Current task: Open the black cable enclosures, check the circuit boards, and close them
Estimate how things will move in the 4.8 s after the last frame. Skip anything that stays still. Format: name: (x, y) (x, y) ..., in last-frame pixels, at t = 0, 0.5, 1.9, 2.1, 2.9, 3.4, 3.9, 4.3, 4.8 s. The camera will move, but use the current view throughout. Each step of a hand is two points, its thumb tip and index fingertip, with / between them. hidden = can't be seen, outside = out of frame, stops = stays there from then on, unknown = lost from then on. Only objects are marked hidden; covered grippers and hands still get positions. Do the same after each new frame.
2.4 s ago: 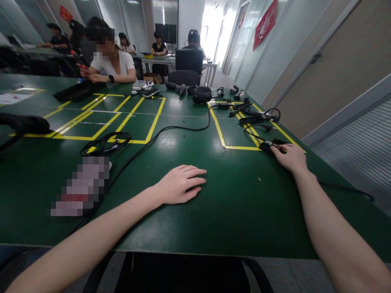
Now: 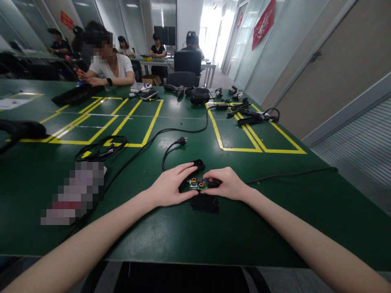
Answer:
black power cord with inline circuit board: (199, 184) (197, 182) (195, 171) (194, 171) (196, 170) (198, 175) (199, 180) stops
black enclosure top cover: (194, 168) (195, 166) (196, 160) stops
black enclosure bottom shell: (205, 205) (205, 205) (197, 181) (197, 181) (199, 183) stops
left hand: (195, 193)/(199, 170) (193, 196)/(197, 175) (183, 173)/(187, 169) (183, 172)/(186, 169) (181, 164)/(172, 175) (186, 169)/(170, 182) (190, 178)/(171, 185) (189, 177)/(171, 186) (186, 177)/(180, 182)
right hand: (200, 192)/(202, 183) (200, 192)/(197, 171) (203, 175)/(198, 166) (204, 176)/(196, 163) (215, 163)/(224, 173) (214, 164)/(227, 175) (214, 171)/(226, 179) (213, 174)/(227, 179) (219, 178)/(220, 181)

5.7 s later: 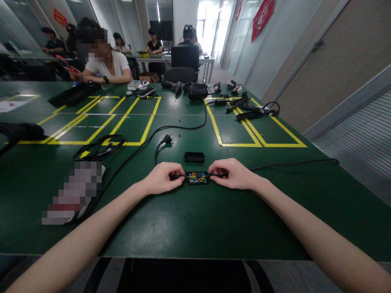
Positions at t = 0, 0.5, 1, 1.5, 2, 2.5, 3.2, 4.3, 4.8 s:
black enclosure top cover: (194, 157) (194, 157) (194, 157) (196, 166) (196, 166) (197, 166) (197, 168) (199, 175) (197, 175)
left hand: (182, 179)/(182, 181) (183, 178)/(180, 182) (191, 185)/(189, 159) (189, 187)/(192, 175) (190, 187)/(193, 174) (189, 186)/(193, 174) (190, 186)/(192, 176) (191, 182)/(188, 176) (195, 182)/(195, 172)
right hand: (211, 178)/(210, 178) (213, 179)/(215, 183) (207, 166)/(199, 157) (206, 169)/(204, 173) (207, 166)/(205, 168) (208, 167)/(204, 161) (207, 168)/(207, 168) (207, 187)/(207, 179) (202, 182)/(199, 175)

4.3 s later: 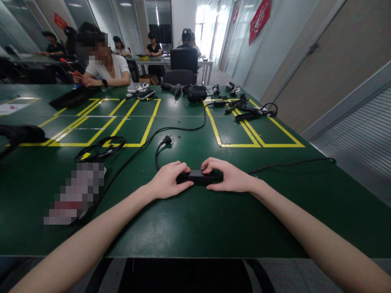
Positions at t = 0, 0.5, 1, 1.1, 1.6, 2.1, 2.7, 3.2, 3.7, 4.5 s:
left hand: (191, 183)/(188, 176) (196, 183)/(195, 173) (198, 184)/(194, 175) (199, 185)/(194, 176) (202, 196)/(190, 182) (201, 186)/(190, 179) (197, 188)/(191, 177) (193, 187)/(193, 180) (197, 189)/(188, 183) (197, 186)/(200, 171)
right hand: (207, 187)/(207, 179) (202, 182)/(199, 176) (199, 184)/(197, 176) (200, 184)/(197, 177) (204, 182)/(196, 181) (202, 184)/(198, 180) (201, 186)/(198, 178) (198, 188)/(199, 182) (199, 187)/(195, 179) (211, 181)/(211, 175)

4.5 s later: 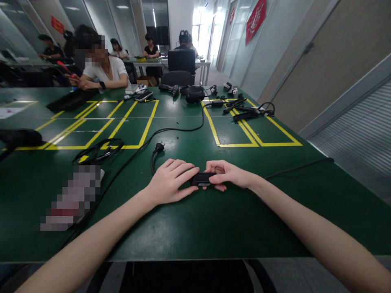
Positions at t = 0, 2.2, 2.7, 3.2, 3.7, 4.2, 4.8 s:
black power cord with inline circuit board: (202, 180) (266, 141) (267, 140) (261, 141) (205, 165) (196, 183) (194, 178)
black enclosure top cover: (202, 177) hidden hidden hidden hidden hidden (189, 168)
black enclosure bottom shell: (202, 183) (261, 142) (261, 142) (252, 142) (202, 172) (193, 196) (193, 196)
left hand: (196, 187)/(199, 172) (192, 188)/(196, 184) (192, 188)/(196, 184) (191, 189)/(195, 185) (192, 183)/(196, 175) (193, 194)/(196, 175) (196, 199)/(194, 164)
right hand: (209, 182)/(210, 176) (272, 135)/(279, 131) (270, 137)/(280, 127) (254, 143)/(259, 139) (207, 171)/(200, 162) (201, 189)/(192, 179) (198, 183)/(190, 173)

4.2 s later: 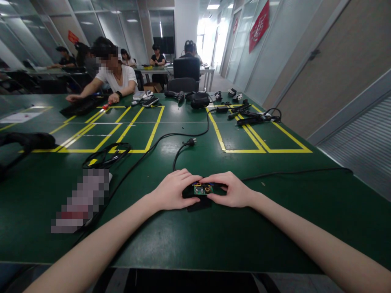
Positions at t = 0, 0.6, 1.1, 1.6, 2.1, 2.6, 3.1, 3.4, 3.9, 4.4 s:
black power cord with inline circuit board: (203, 189) (200, 184) (198, 187) (198, 186) (198, 183) (197, 182) (200, 184) (202, 192) (199, 186) (198, 183)
black enclosure bottom shell: (199, 204) (199, 204) (199, 204) (199, 204) (202, 195) (202, 196) (202, 196) (202, 196) (200, 190) (199, 187)
left hand: (199, 200)/(202, 181) (202, 205)/(200, 170) (203, 203)/(200, 169) (203, 196)/(200, 174) (190, 182)/(199, 176) (185, 181)/(189, 176) (187, 184)/(188, 185) (193, 199)/(189, 193) (186, 188)/(188, 187) (184, 183)/(185, 184)
right hand: (208, 195)/(198, 185) (204, 188)/(196, 178) (203, 191)/(195, 185) (202, 191)/(195, 180) (206, 187)/(198, 178) (213, 180)/(212, 180) (216, 183)/(220, 184) (215, 188)/(217, 190) (212, 185)/(210, 185) (212, 181)/(209, 182)

